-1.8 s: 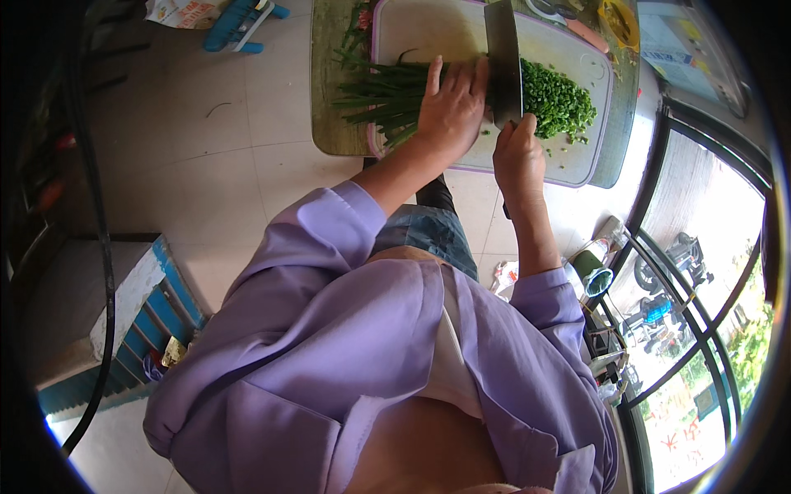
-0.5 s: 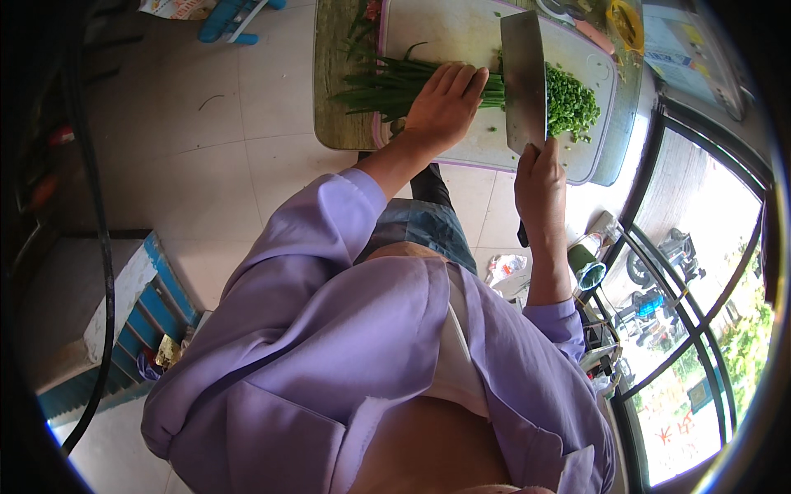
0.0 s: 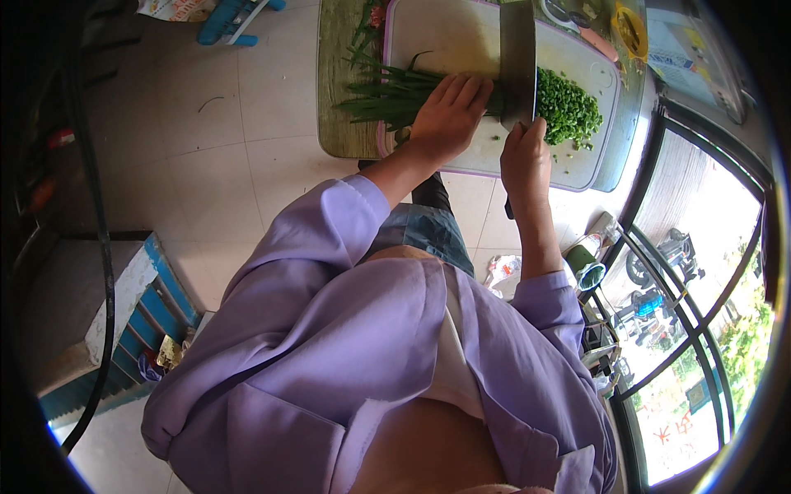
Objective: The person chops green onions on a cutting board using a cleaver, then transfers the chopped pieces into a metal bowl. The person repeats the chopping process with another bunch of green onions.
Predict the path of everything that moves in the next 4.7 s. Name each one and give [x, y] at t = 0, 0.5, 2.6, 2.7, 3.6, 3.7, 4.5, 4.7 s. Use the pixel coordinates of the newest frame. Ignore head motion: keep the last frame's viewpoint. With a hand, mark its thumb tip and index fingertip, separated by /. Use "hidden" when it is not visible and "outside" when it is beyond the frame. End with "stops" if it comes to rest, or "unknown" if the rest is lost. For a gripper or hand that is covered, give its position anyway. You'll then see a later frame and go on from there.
steel cleaver: [518, 67] [519, 98] [545, 91] [546, 90] [541, 97] [539, 98] [534, 82] [525, 98]
bunch of green onions: [423, 98] [421, 98] [440, 97] stops
left hand: [481, 111]/[489, 84] [483, 110]/[489, 81] [499, 117]/[505, 72] [501, 117]/[505, 71] [487, 109]/[495, 77] stops
right hand: [515, 129]/[528, 133] [525, 159]/[535, 163] [543, 143]/[551, 150] [543, 143]/[551, 149] [547, 162]/[554, 165] [546, 163]/[552, 166] [538, 145]/[546, 150] [534, 162]/[541, 165]

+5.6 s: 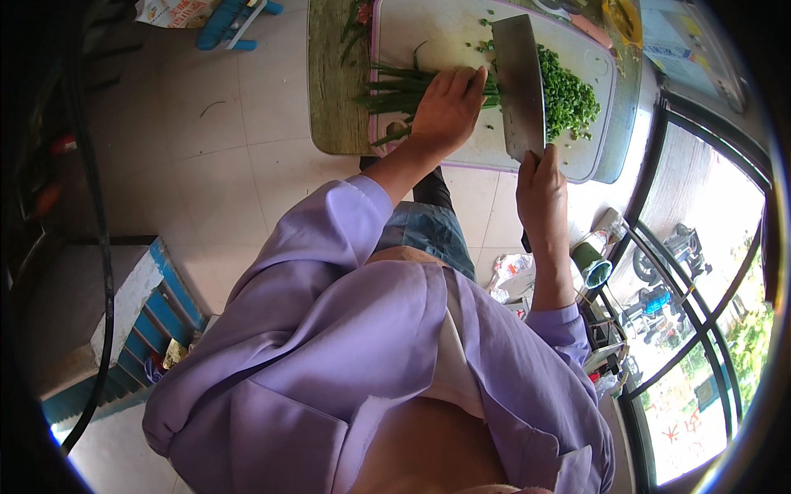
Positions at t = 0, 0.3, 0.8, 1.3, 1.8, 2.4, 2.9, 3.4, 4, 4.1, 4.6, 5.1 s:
steel cleaver: [520, 86] [512, 94] [499, 58] [503, 59] [520, 74] [497, 57] [502, 93] [498, 53] [493, 97] [488, 87] [507, 57] [519, 65]
left hand: [483, 98]/[484, 71] [482, 98]/[485, 73] [480, 104]/[484, 71] [460, 105]/[467, 75] [467, 104]/[474, 74] [467, 109]/[472, 82] [467, 101]/[475, 80] [464, 102]/[473, 79] [462, 100]/[471, 80] [460, 106]/[469, 83] [466, 104]/[475, 79] [466, 111]/[470, 68]
right hand: [529, 155]/[537, 160] [522, 159]/[533, 162] [502, 122]/[515, 124] [506, 118]/[519, 123] [526, 142]/[536, 147] [500, 123]/[513, 125] [513, 159]/[522, 163] [502, 117]/[513, 120] [503, 162]/[513, 164] [496, 155]/[508, 155] [511, 116]/[521, 122] [526, 124]/[534, 132]

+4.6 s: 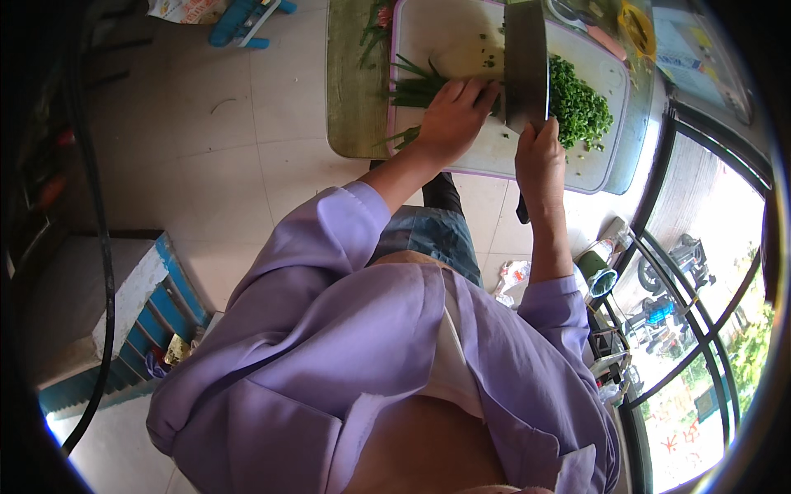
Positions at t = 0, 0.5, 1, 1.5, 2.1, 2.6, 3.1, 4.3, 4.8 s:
steel cleaver: [526, 67] [538, 75] [524, 95] [515, 66] [519, 92] [513, 60] [516, 95] [522, 68] [521, 85]
left hand: [483, 111]/[494, 87] [484, 119]/[489, 76] [483, 113]/[489, 83] [480, 113]/[488, 87] [483, 107]/[491, 86] [481, 107]/[491, 86] [481, 102]/[488, 88] [464, 108]/[477, 88] [468, 104]/[476, 92]
right hand: [528, 125]/[538, 132] [543, 135]/[551, 142] [532, 160]/[541, 165] [515, 129]/[528, 131] [529, 161]/[537, 165] [514, 120]/[527, 123] [525, 162]/[533, 168] [527, 127]/[538, 136] [527, 155]/[537, 160]

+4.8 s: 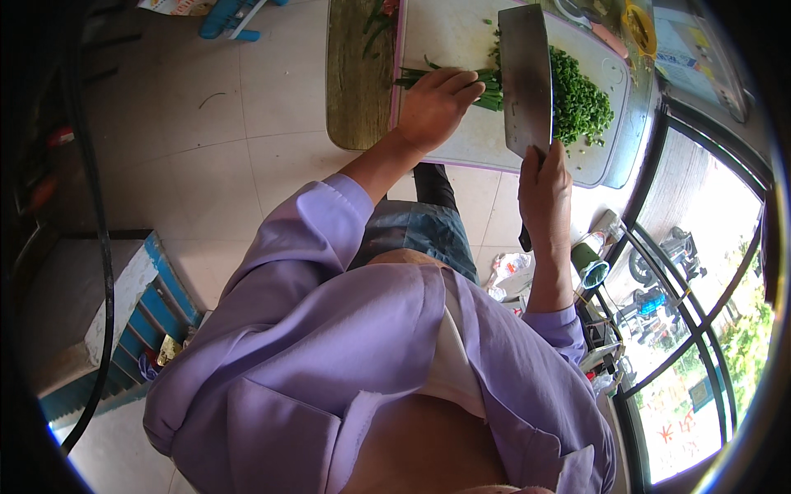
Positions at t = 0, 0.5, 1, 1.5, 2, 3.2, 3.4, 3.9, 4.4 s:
steel cleaver: [526, 79] [504, 77] [534, 71] [508, 89] [499, 62] [503, 64] [504, 64] [514, 80] [492, 72]
left hand: [471, 97]/[480, 85] [468, 100]/[479, 89] [475, 96]/[480, 88] [474, 96]/[480, 89] [472, 99]/[480, 91] [453, 108]/[468, 95] [453, 112]/[469, 97] [459, 103]/[471, 94] [460, 105]/[471, 97]
right hand: [533, 149]/[541, 154] [512, 144]/[523, 143] [533, 137]/[541, 143] [514, 159]/[523, 161] [500, 127]/[510, 129] [501, 120]/[513, 124] [501, 118]/[513, 122] [519, 149]/[526, 152] [493, 140]/[505, 141]

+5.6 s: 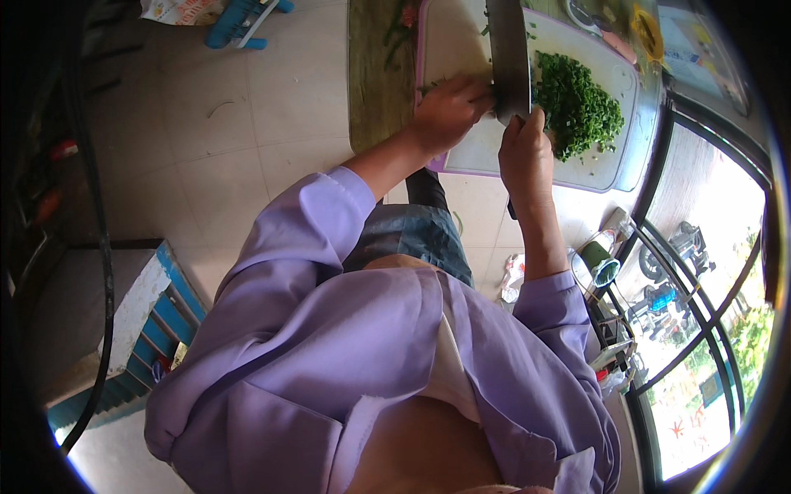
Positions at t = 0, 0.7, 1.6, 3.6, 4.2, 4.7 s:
steel cleaver: [510, 59] [509, 89] [515, 78] [514, 64] [505, 52] [507, 72]
left hand: [480, 108]/[489, 100] [477, 105]/[486, 99] [473, 101]/[483, 96] [472, 92]/[478, 88] [474, 94]/[478, 91] [475, 90]/[474, 86]
right hand: [512, 119]/[525, 121] [517, 156]/[527, 159] [520, 145]/[530, 151] [519, 126]/[528, 132] [503, 110]/[516, 113] [516, 137]/[526, 142]

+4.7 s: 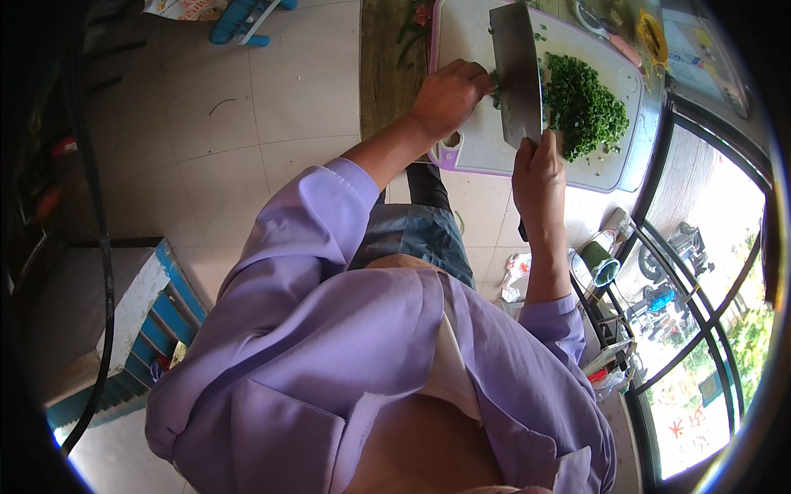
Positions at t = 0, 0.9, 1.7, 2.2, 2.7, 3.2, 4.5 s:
steel cleaver: [518, 75] [528, 66] [515, 62] [508, 92] [507, 64] [515, 80] [511, 105]
left hand: [485, 92]/[484, 88] [477, 92]/[482, 85] [477, 89]/[482, 86] [476, 89]/[478, 85] [467, 99]/[481, 88] [472, 87]/[479, 82] [471, 89]/[480, 82]
right hand: [526, 139]/[535, 145] [527, 129]/[537, 134] [513, 127]/[526, 129] [519, 158]/[529, 161] [507, 132]/[520, 134] [520, 148]/[529, 154] [523, 171]/[532, 176]

